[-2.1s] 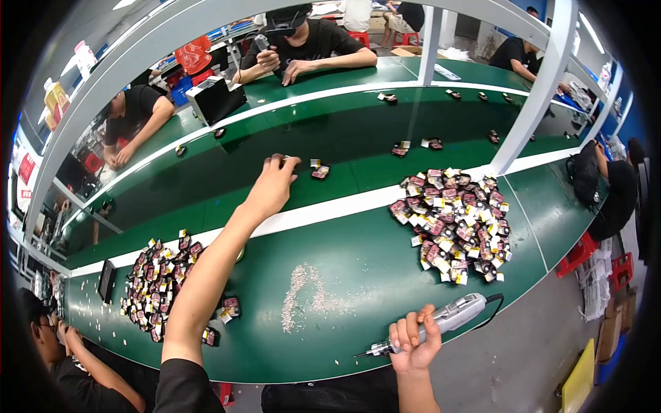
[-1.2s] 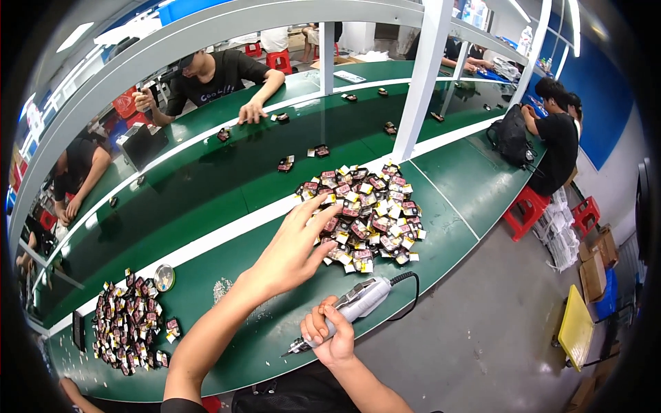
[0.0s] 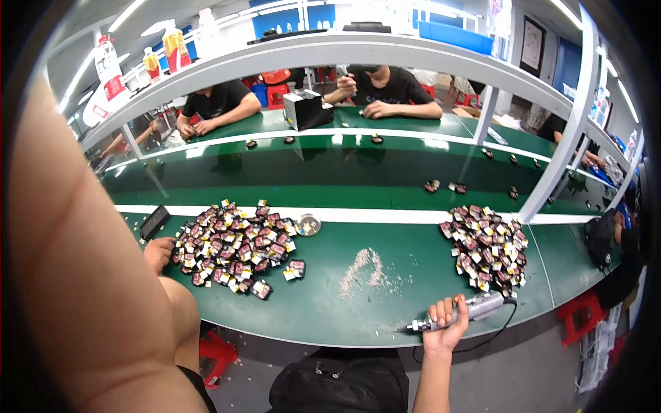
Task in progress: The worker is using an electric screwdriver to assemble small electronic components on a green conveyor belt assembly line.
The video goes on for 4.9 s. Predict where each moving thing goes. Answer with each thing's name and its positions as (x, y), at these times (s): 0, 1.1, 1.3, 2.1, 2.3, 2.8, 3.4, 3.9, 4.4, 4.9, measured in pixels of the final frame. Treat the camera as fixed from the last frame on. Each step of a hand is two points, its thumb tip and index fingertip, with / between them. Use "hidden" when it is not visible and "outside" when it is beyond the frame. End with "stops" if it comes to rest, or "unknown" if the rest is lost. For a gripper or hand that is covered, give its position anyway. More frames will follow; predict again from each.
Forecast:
silver electric screwdriver: (463, 312) (465, 315) (461, 317) (474, 347) (460, 347) (461, 344) (458, 346) (460, 347) (510, 330) (504, 309)
small black component with yellow-white tag: (432, 186) (423, 186) (420, 189) (439, 322) (436, 320) (438, 319) (440, 325) (442, 330) (436, 335) (435, 336)
left hand: (327, 270)/(194, 35) (417, 191)/(422, 178) (413, 195)/(418, 183) (423, 330)/(437, 317) (419, 328)/(432, 316) (425, 325)/(433, 317) (424, 334)/(438, 323) (428, 337)/(441, 327) (416, 341)/(436, 327) (413, 341)/(430, 330)
right hand: (464, 297)/(458, 301) (452, 310)/(450, 312) (447, 311)/(445, 312) (461, 344)/(454, 347) (443, 344)/(442, 345) (444, 339)/(441, 344) (440, 337)/(437, 342) (443, 339)/(439, 344) (499, 330)/(490, 332) (514, 300)/(496, 301)

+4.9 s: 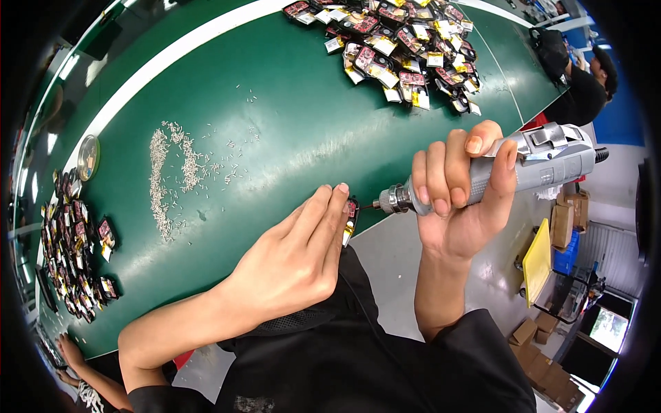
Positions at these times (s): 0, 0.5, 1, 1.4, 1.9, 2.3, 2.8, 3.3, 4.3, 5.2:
silver electric screwdriver: (501, 171) (492, 162) (495, 158) (464, 171) (430, 178) (440, 170) (427, 174) (440, 216) (429, 245) (414, 251)
small black component with yellow-white tag: (350, 217) (347, 224) (362, 208) hidden hidden hidden hidden hidden hidden hidden
tiny silver screw: hidden hidden hidden hidden hidden hidden hidden (244, 274) (276, 301) (274, 293)
left hand: (316, 238)/(335, 208) (322, 245)/(338, 211) (336, 239)/(344, 206) (112, 243)/(89, 215) (138, 211)/(130, 193) (156, 177)/(155, 167) (158, 231)/(156, 227) (247, 282)/(240, 277) (258, 302)/(279, 304) (280, 280)/(271, 285)
right hand: (519, 147)/(477, 150) (422, 164)/(419, 173) (438, 175)/(440, 179) (470, 144)/(459, 152) (432, 154)/(422, 162) (438, 150)/(425, 161) (402, 166)/(398, 173) (412, 209)/(402, 220) (488, 203)/(468, 218) (463, 214)/(432, 223)

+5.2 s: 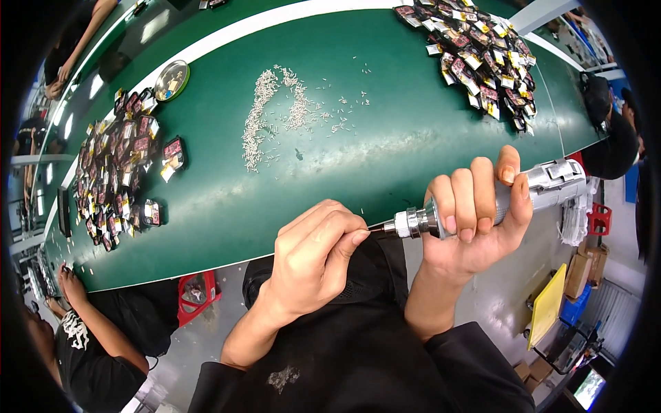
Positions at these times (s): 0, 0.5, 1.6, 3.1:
silver electric screwdriver: (496, 201) (494, 169) (489, 171) (531, 165)
small black component with yellow-white tag: (214, 3) (214, 3) (366, 50) (438, 175)
tiny silver screw: (369, 229) (381, 198) (385, 211) hidden
left hand: (360, 228)/(355, 229) (233, 107)/(240, 85) (335, 83)/(355, 46) (390, 212)/(412, 181)
right hand: (529, 179)/(511, 180) (509, 149)/(499, 151) (487, 159)/(477, 164) (570, 160)/(538, 156)

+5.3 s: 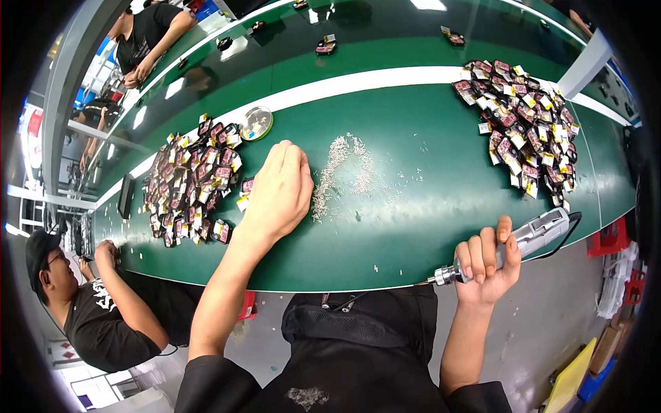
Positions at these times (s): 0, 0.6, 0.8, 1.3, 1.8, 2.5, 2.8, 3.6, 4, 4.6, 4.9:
silver electric screwdriver: (508, 246) (506, 251) (503, 253) (472, 302) (473, 304) (468, 299) (467, 303) (502, 249) (506, 245) (504, 281) (490, 291)
small black component with yellow-white tag: (326, 45) (326, 45) (326, 45) hidden hidden hidden hidden (263, 68) (259, 74) (438, 254) (440, 263)
tiny silver screw: hidden hidden (329, 218) (365, 312) (366, 309) (366, 309) (373, 305) (402, 270) (405, 273) (410, 311) (400, 320)
left hand: (306, 166)/(303, 167) (303, 184)/(303, 181) (321, 222)/(321, 220) (356, 298)/(359, 301) (359, 299)/(367, 305) (364, 305)/(370, 311) (375, 301)/(371, 303) (252, 81)/(254, 71) (262, 76)/(256, 60) (413, 264)/(439, 239) (422, 268)/(443, 251)
right hand: (515, 236)/(503, 238) (519, 233)/(508, 236) (520, 233)/(509, 236) (529, 286)/(510, 283) (531, 286)/(513, 283) (526, 283)/(508, 279) (517, 297)/(499, 292) (514, 230)/(504, 234) (510, 230)/(501, 235) (509, 275)/(497, 276) (484, 285)/(477, 287)

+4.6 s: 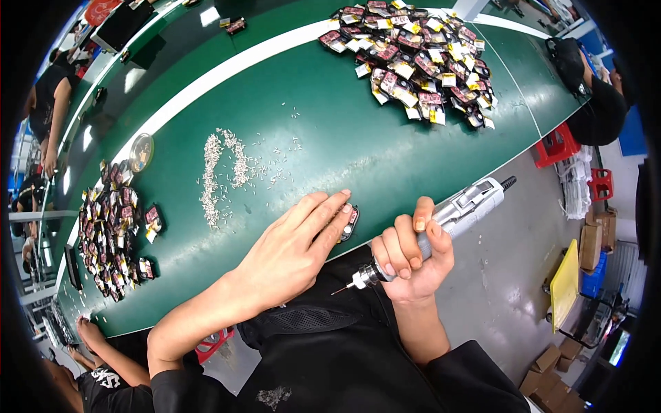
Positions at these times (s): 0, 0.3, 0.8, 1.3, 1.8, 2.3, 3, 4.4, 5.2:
silver electric screwdriver: (434, 229) (421, 244) (414, 242) (459, 215) (429, 185) (412, 196) (454, 219) stops
tiny silver screw: (334, 293) (326, 305) (342, 278) (360, 245) hidden hidden hidden hidden hidden
left hand: (325, 240)/(343, 206) (337, 241)/(352, 217) (335, 246)/(342, 220) (328, 252)/(341, 221) (324, 261)/(335, 225) (325, 258)/(341, 224) (343, 258)/(348, 225) (345, 248)/(348, 221) (342, 249)/(354, 220)
right hand: (436, 220)/(423, 226) (412, 239)/(403, 244) (397, 236)/(387, 241) (487, 206)/(465, 209) (472, 157)/(436, 162) (421, 186)/(405, 189) (481, 204)/(447, 203) (500, 196)/(473, 198) (496, 190)/(471, 191)

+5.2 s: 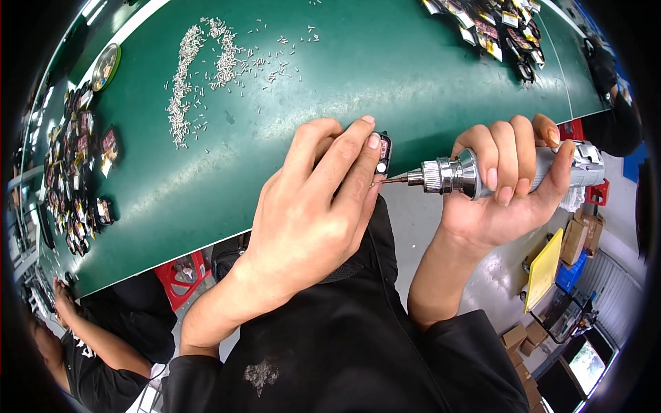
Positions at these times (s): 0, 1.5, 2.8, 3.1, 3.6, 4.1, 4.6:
silver electric screwdriver: (516, 170) (546, 142) (567, 151) (519, 120) (491, 122) (500, 134) (507, 194)
small black component with yellow-white tag: (380, 154) (381, 159) (297, 178) hidden hidden hidden hidden
left hand: (354, 181)/(378, 143) (351, 195)/(373, 143) (281, 189)/(265, 135) (56, 173)/(42, 167) (165, 99)/(163, 81) (168, 120)/(160, 119) (230, 225)/(242, 220)
right hand: (574, 149)/(554, 140) (586, 120)/(564, 104) (591, 163)/(561, 132) (528, 97)/(513, 99) (511, 93)/(497, 97) (513, 105)/(500, 109) (598, 151)/(593, 155)

